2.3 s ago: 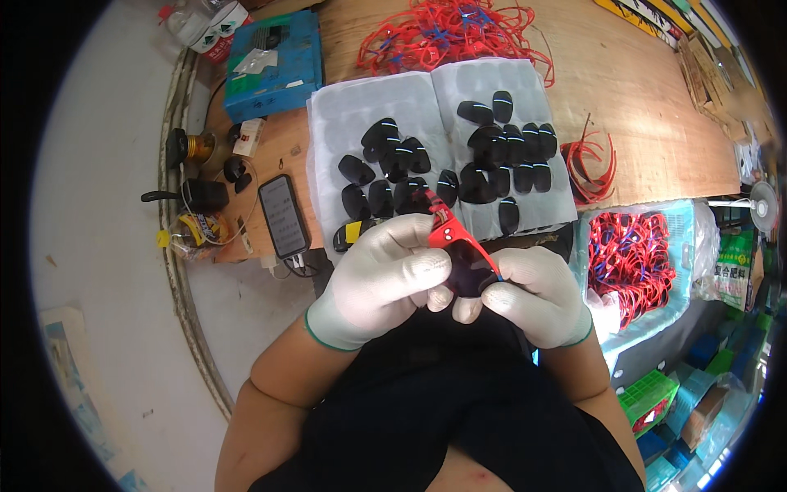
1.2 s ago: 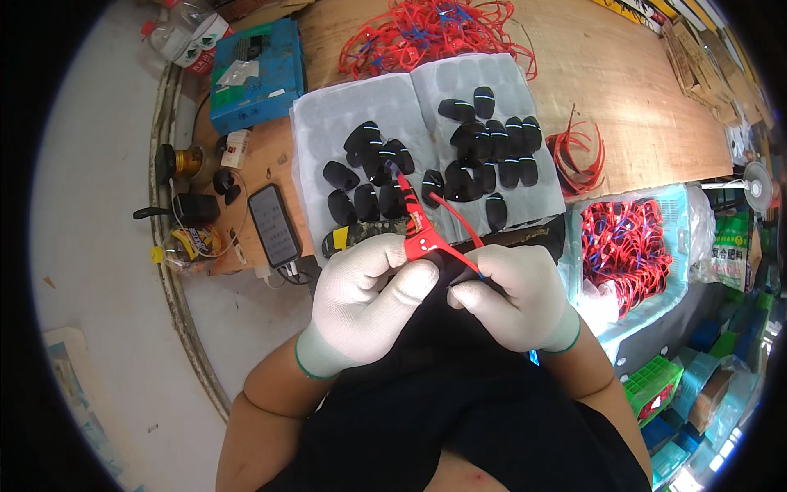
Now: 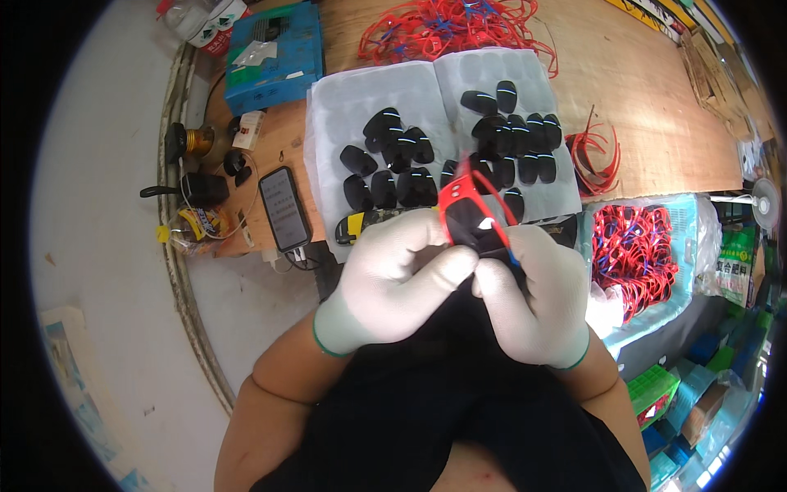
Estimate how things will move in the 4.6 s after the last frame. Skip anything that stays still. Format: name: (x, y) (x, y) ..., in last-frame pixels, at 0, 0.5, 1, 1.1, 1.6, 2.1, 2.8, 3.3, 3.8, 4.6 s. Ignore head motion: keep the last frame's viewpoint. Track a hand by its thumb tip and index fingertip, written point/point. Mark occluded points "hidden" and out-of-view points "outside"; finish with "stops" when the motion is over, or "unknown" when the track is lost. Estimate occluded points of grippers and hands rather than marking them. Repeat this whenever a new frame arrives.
red and blue sunglasses frame: (482, 219) (474, 286) (606, 153) (593, 153) (577, 153) (574, 141) (573, 140) (582, 147) (595, 154) (595, 154)
dark sunglass lens: (472, 226) (463, 275) hidden hidden hidden hidden hidden hidden hidden hidden
left hand: (463, 258)/(479, 244) (463, 273)/(456, 254) (483, 214)/(492, 207) (483, 209)/(493, 202) (474, 196)/(490, 195) (446, 206)/(464, 203) (453, 217)/(467, 216) (439, 210)/(454, 203) (361, 72)/(371, 67) (369, 12)/outside
right hand: (483, 273)/(483, 260) (492, 324)/(467, 288) (594, 171)/(603, 156) (585, 166)/(596, 155) (575, 154)/(580, 162) (574, 147)/(578, 143) (552, 150)/(576, 139) (568, 170)/(595, 134) (568, 151)/(575, 124) (517, 158)/(523, 153)

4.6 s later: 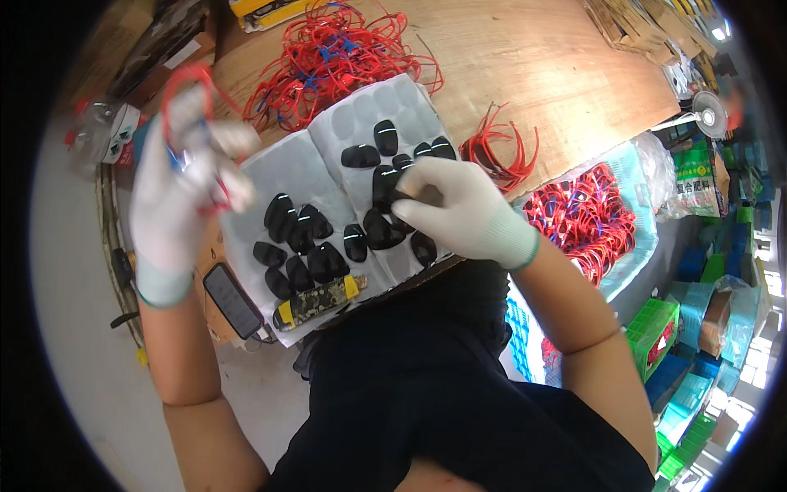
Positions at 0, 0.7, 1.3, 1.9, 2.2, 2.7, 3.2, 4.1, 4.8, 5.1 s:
red and blue sunglasses frame: (191, 148) (382, 345) (365, 336) (393, 327) (390, 316) (451, 241) (456, 284) (394, 297) (370, 314) (348, 336)
dark sunglass lens: (403, 194) (392, 356) (378, 345) (396, 342) (396, 323) (464, 278) hidden hidden hidden hidden
dark sunglass lens: (327, 262) (327, 262) (327, 262) (327, 262) (327, 262) (332, 257) (337, 251) (393, 308) (373, 325) (349, 342)
left hand: (200, 151)/(211, 98) (392, 377)/(388, 357) (363, 364)/(365, 372) (381, 357)/(391, 335) (374, 348)/(385, 323) (359, 242)/(335, 237) (337, 248)/(323, 231) (362, 307)/(368, 298) (351, 319)/(359, 315) (321, 336)/(336, 323)
right hand: (404, 211)/(411, 200) (399, 331)/(388, 332) (390, 335)/(388, 350) (400, 343)/(397, 348) (398, 337)/(397, 325) (467, 313)/(448, 238) (449, 312)/(445, 279) (419, 328)/(395, 329) (395, 342)/(376, 337) (371, 359)/(358, 346)

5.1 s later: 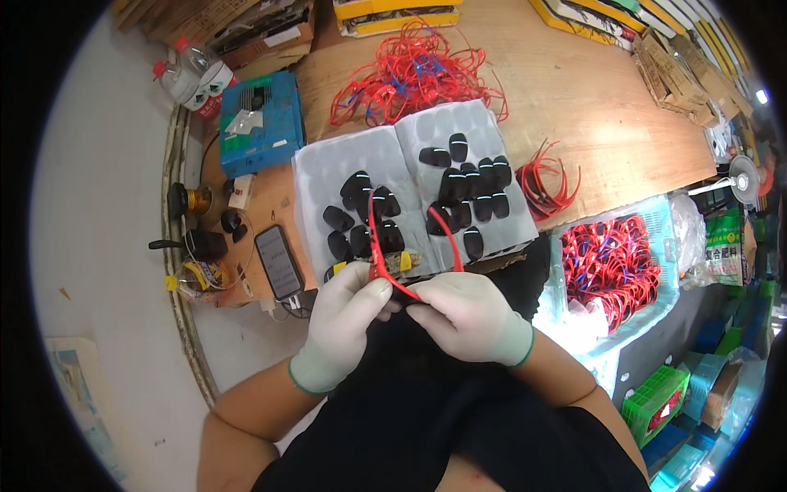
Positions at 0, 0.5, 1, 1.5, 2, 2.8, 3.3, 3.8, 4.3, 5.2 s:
red and blue sunglasses frame: (403, 288) (424, 236) (425, 256) (428, 242) (447, 292) (542, 180) (531, 177) (538, 181) (554, 182) (554, 182)
dark sunglass lens: (401, 295) (417, 242) (429, 261) (423, 250) (420, 289) hidden hidden hidden hidden hidden
red and blue sunglasses frame: hidden hidden hidden hidden hidden hidden hidden hidden (351, 99) (337, 88)
left hand: (382, 279)/(394, 276) (408, 259)/(421, 247) (417, 280)/(418, 278) (402, 251)/(415, 261) (411, 286)/(427, 269) (420, 237)/(436, 235) (433, 241)/(448, 242) (370, 165)/(369, 166) (353, 125)/(346, 123) (337, 102)/(313, 107)
right hand: (417, 315)/(410, 298) (440, 256)/(445, 253) (434, 285)/(430, 280) (426, 269)/(438, 266) (451, 324)/(432, 306) (532, 191)/(537, 183) (524, 172)/(526, 189) (532, 179)/(531, 193) (583, 200)/(579, 195) (438, 168)/(445, 162)

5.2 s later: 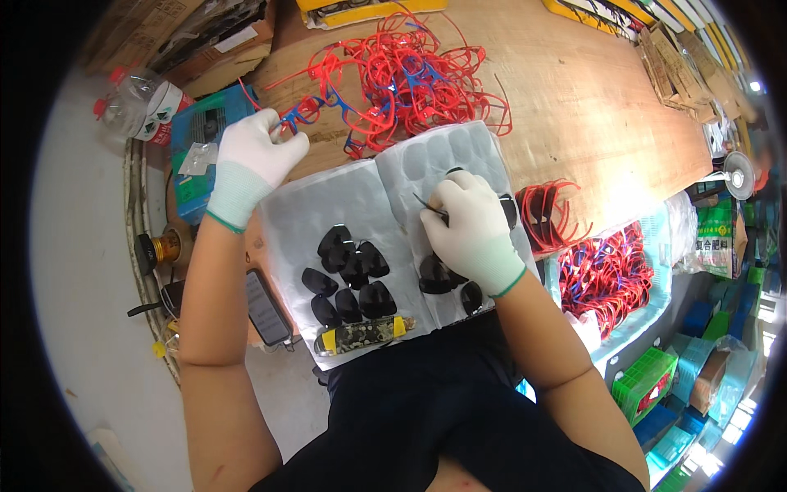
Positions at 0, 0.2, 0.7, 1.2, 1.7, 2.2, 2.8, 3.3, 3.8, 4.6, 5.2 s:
red and blue sunglasses frame: (299, 114) (309, 117) (305, 140) (280, 144) (309, 168) (437, 293) (394, 343) (402, 370) (381, 370) (390, 356) (319, 365)
red and blue sunglasses frame: (338, 101) (347, 100) (340, 105) (333, 112) (379, 169) (479, 280) (428, 334) (420, 328) (419, 318) (409, 307) (421, 321)
dark sunglass lens: (430, 207) (400, 164) (412, 60) (367, 120) (478, 218) (530, 316) (469, 383) (431, 379) (432, 390) (433, 407) hidden
left hand: (300, 135)/(271, 143) (314, 139)/(286, 146) (295, 157)/(288, 156) (275, 174)/(252, 175) (327, 186)/(323, 198) (440, 280)/(421, 276) (402, 330)/(393, 327) (416, 354)/(401, 356) (394, 343)/(384, 344) (402, 337)/(391, 329) (342, 351)/(344, 299)
right hand: (429, 213)/(437, 208) (403, 169)/(414, 160) (411, 66)/(422, 64) (382, 130)/(393, 116) (493, 240)/(483, 218) (526, 334)/(554, 314) (474, 385)/(485, 380) (440, 375)/(454, 374) (466, 375)/(471, 372) (440, 398)/(447, 400) (442, 339)/(435, 304)

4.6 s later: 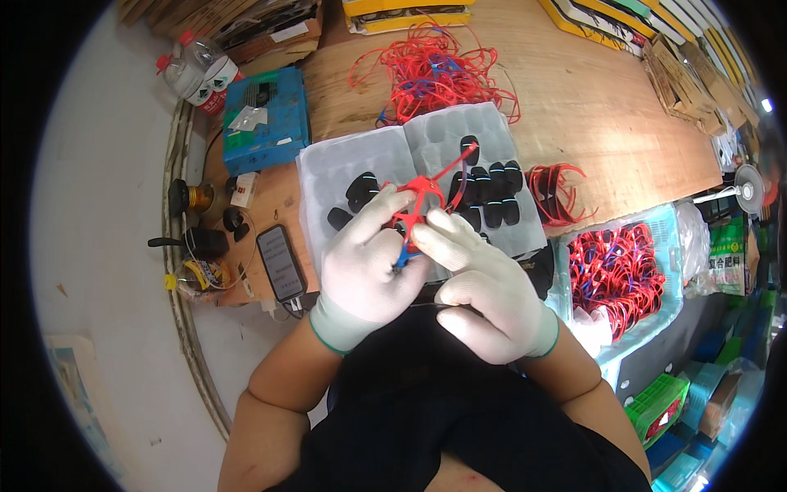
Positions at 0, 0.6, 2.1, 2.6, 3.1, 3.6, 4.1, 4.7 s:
red and blue sunglasses frame: (403, 246) (336, 223) (404, 258) (399, 264) (356, 248) (319, 30) (380, 112) (380, 112)
red and blue sunglasses frame: (424, 209) (434, 238) (428, 262) (431, 259) (457, 195) (612, 144) (496, 165) (332, 226)
left hand: (415, 254)/(406, 240) (359, 240)/(370, 191) (402, 275)/(401, 269) (399, 272)/(400, 270) (328, 181)/(347, 185) (307, 34)/(313, 38) (421, 137)/(421, 137) (338, 241)/(337, 217)
right hand: (448, 308)/(455, 298) (452, 257)/(447, 225) (445, 260)/(439, 231) (450, 269)/(450, 259) (497, 207)/(505, 177) (622, 150)/(619, 136) (518, 186)/(528, 156) (508, 227)/(508, 192)

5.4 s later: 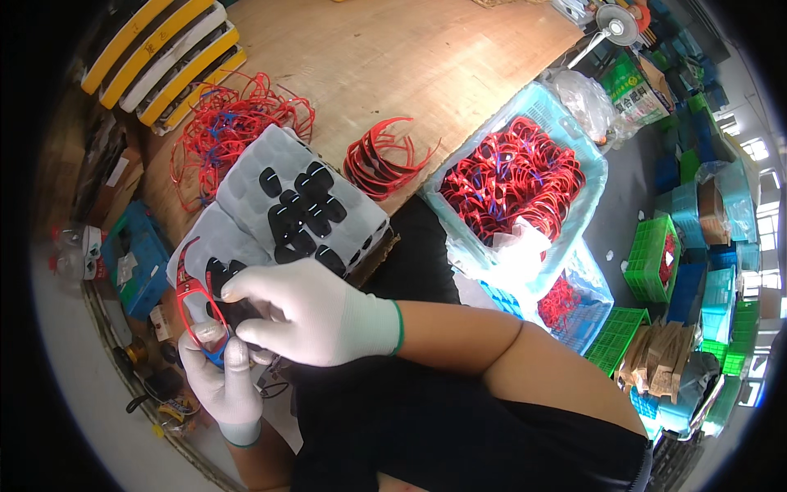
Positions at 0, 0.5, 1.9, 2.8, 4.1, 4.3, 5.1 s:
red and blue sunglasses frame: (209, 338) (243, 327) (252, 329) (266, 250) (245, 307) (251, 301) (221, 308)
dark sunglass lens: (240, 315) (255, 324) (260, 341) (279, 290) hidden hidden hidden
dark sunglass lens: hidden hidden hidden (217, 278) (247, 321) (251, 312) (214, 316)
left hand: (235, 342)/(215, 327) (274, 347)/(273, 339) (273, 359)/(253, 328) (222, 279)/(207, 277) (218, 323)/(232, 311) (226, 307)/(238, 304) (214, 332)/(217, 310)
right hand: (251, 329)/(235, 298) (263, 313)/(247, 294) (272, 348)/(281, 351) (299, 308)/(251, 266) (272, 332)/(266, 336) (273, 325)/(265, 326) (239, 327)/(239, 311)

